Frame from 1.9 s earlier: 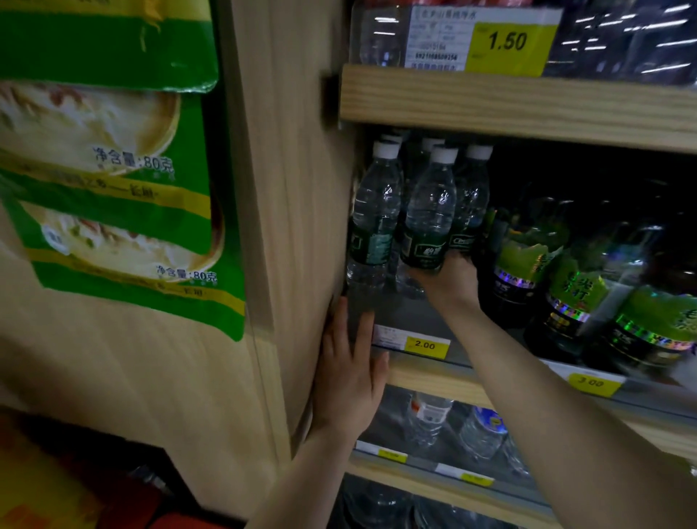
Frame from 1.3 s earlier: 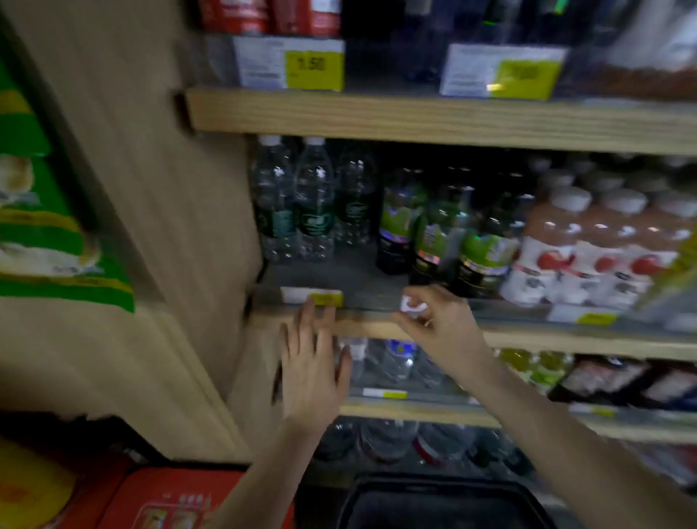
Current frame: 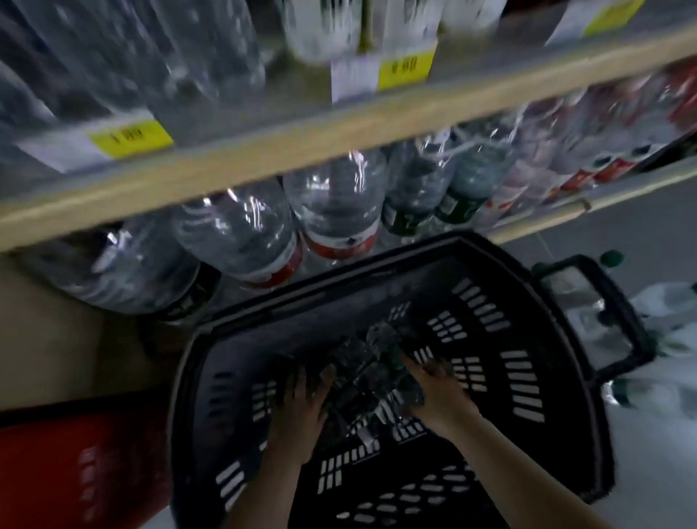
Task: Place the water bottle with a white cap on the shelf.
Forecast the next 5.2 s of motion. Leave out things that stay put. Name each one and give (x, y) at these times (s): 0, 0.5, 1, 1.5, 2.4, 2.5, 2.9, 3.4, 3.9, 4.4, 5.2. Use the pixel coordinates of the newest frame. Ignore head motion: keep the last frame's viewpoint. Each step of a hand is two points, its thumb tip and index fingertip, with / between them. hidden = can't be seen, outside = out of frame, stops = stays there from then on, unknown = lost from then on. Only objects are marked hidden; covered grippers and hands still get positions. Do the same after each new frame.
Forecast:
white-capped water bottle with green label: (394, 360) (401, 369) (494, 438) hidden hidden hidden hidden hidden hidden hidden hidden
white-capped water bottle with green label: hidden (341, 371) (249, 495) hidden hidden hidden hidden hidden hidden hidden hidden
left hand: (327, 407)/(331, 362) (331, 405)/(339, 372) outside/(257, 416) unknown
right hand: (399, 399)/(402, 344) (414, 398)/(400, 350) outside/(489, 389) unknown

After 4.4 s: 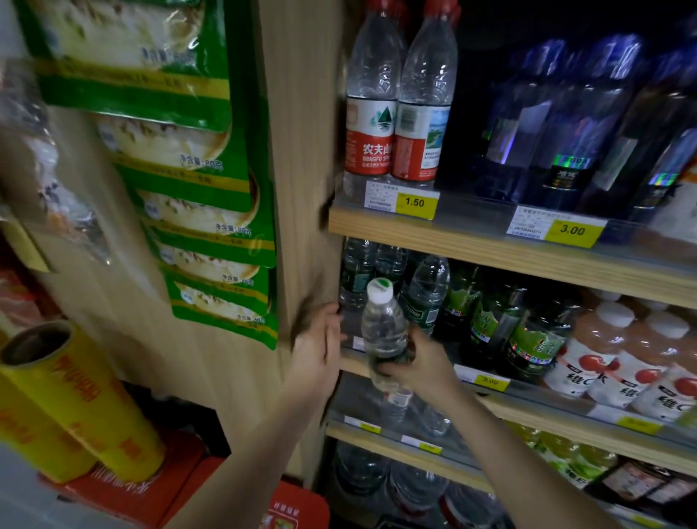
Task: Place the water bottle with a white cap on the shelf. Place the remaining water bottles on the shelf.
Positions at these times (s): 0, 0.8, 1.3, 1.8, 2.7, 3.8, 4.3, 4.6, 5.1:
white-capped water bottle with green label: (425, 294) (425, 294) (427, 290) (422, 273) (423, 279) stops
white-capped water bottle with green label: (384, 335) (349, 285) stops
left hand: (335, 319)/(338, 308) (340, 372)/(340, 350) (369, 360)/(344, 332) (367, 361)/(344, 328) (373, 403)/(365, 361) outside outside outside outside
right hand: (375, 368)/(389, 327) (334, 309)/(356, 287) (405, 321)/(434, 319) (417, 313)/(423, 317) (397, 357)/(409, 336) outside outside outside outside

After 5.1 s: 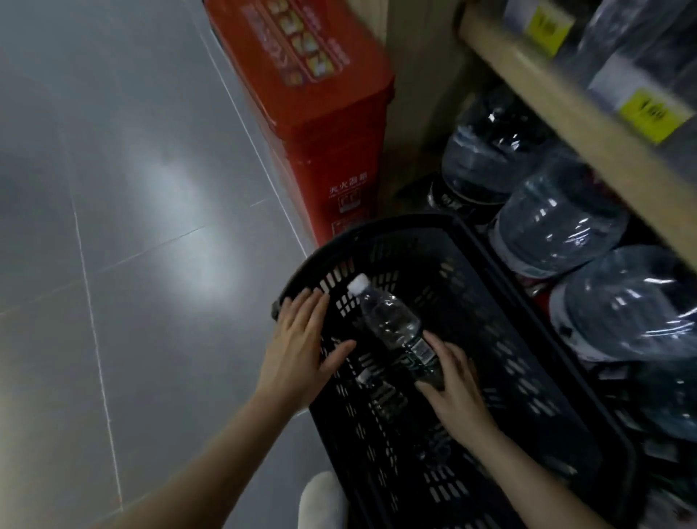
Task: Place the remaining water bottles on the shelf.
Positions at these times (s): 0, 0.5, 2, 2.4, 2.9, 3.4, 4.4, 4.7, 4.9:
white-capped water bottle with green label: (397, 329) (196, 318) hidden hidden hidden hidden hidden hidden hidden
white-capped water bottle with green label: (394, 407) hidden outside hidden hidden hidden hidden hidden hidden
left hand: (355, 338)/(329, 295) (255, 331)/(204, 291) unknown
right hand: (414, 378)/(422, 331) (321, 379)/(320, 299) (693, 327)/outside unknown

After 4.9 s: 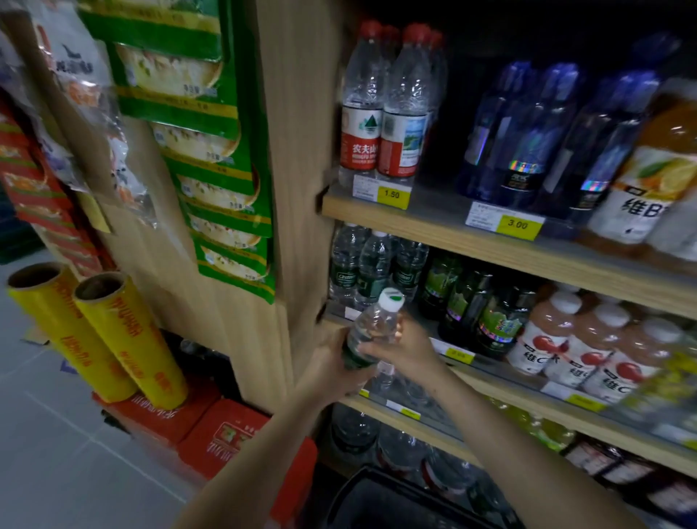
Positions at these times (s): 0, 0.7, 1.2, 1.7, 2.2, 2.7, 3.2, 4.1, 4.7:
white-capped water bottle with green label: (370, 336) (402, 276) (398, 279) (401, 280) stops
left hand: (376, 366)/(363, 336) (360, 333)/(352, 294) (362, 335)/(357, 296) (368, 325)/(368, 297) (435, 452)/(437, 424) outside outside outside outside
right hand: (359, 348)/(369, 319) (392, 266)/(424, 256) (386, 285)/(414, 270) (383, 300)/(415, 285) (483, 487)/(485, 466) outside outside outside outside

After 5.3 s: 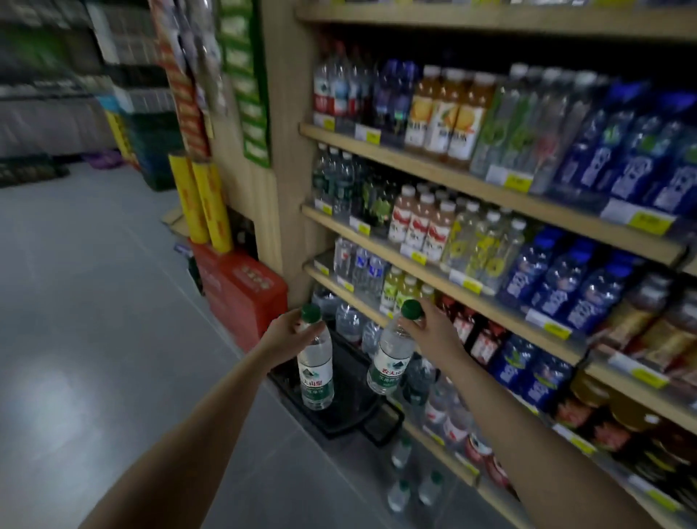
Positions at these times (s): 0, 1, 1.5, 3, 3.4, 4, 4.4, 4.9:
green-capped water bottle: (393, 351) (294, 56) outside outside outside outside stops
green-capped water bottle: (315, 362) (218, 95) outside outside outside outside outside outside
left hand: (323, 322)/(322, 319) (213, 31)/(220, 45) outside outside outside outside outside outside
right hand: (395, 314)/(405, 302) (292, 0)/outside outside outside outside outside outside outside

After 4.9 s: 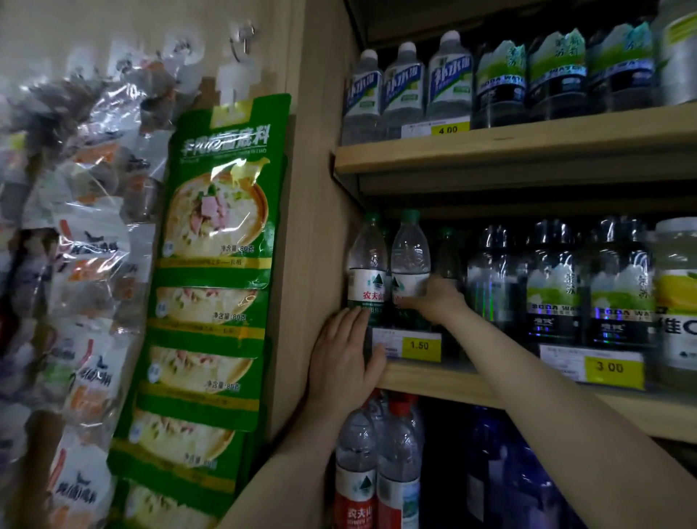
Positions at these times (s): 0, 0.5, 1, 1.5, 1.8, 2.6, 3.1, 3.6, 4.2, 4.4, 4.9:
green-capped water bottle: (411, 270) (410, 277) (413, 263) (408, 271) (401, 269) (399, 293) hidden hidden hidden hidden hidden
left hand: (379, 339)/(364, 314) (377, 347)/(367, 318) (376, 348)/(367, 319) (377, 347)/(367, 322) (376, 348)/(366, 323) (459, 449)/(453, 409) unknown
right hand: (390, 299)/(409, 298) (382, 287)/(397, 226) (367, 306)/(355, 259) (397, 311)/(387, 258) (409, 312)/(392, 268) (545, 488)/(533, 439) unknown

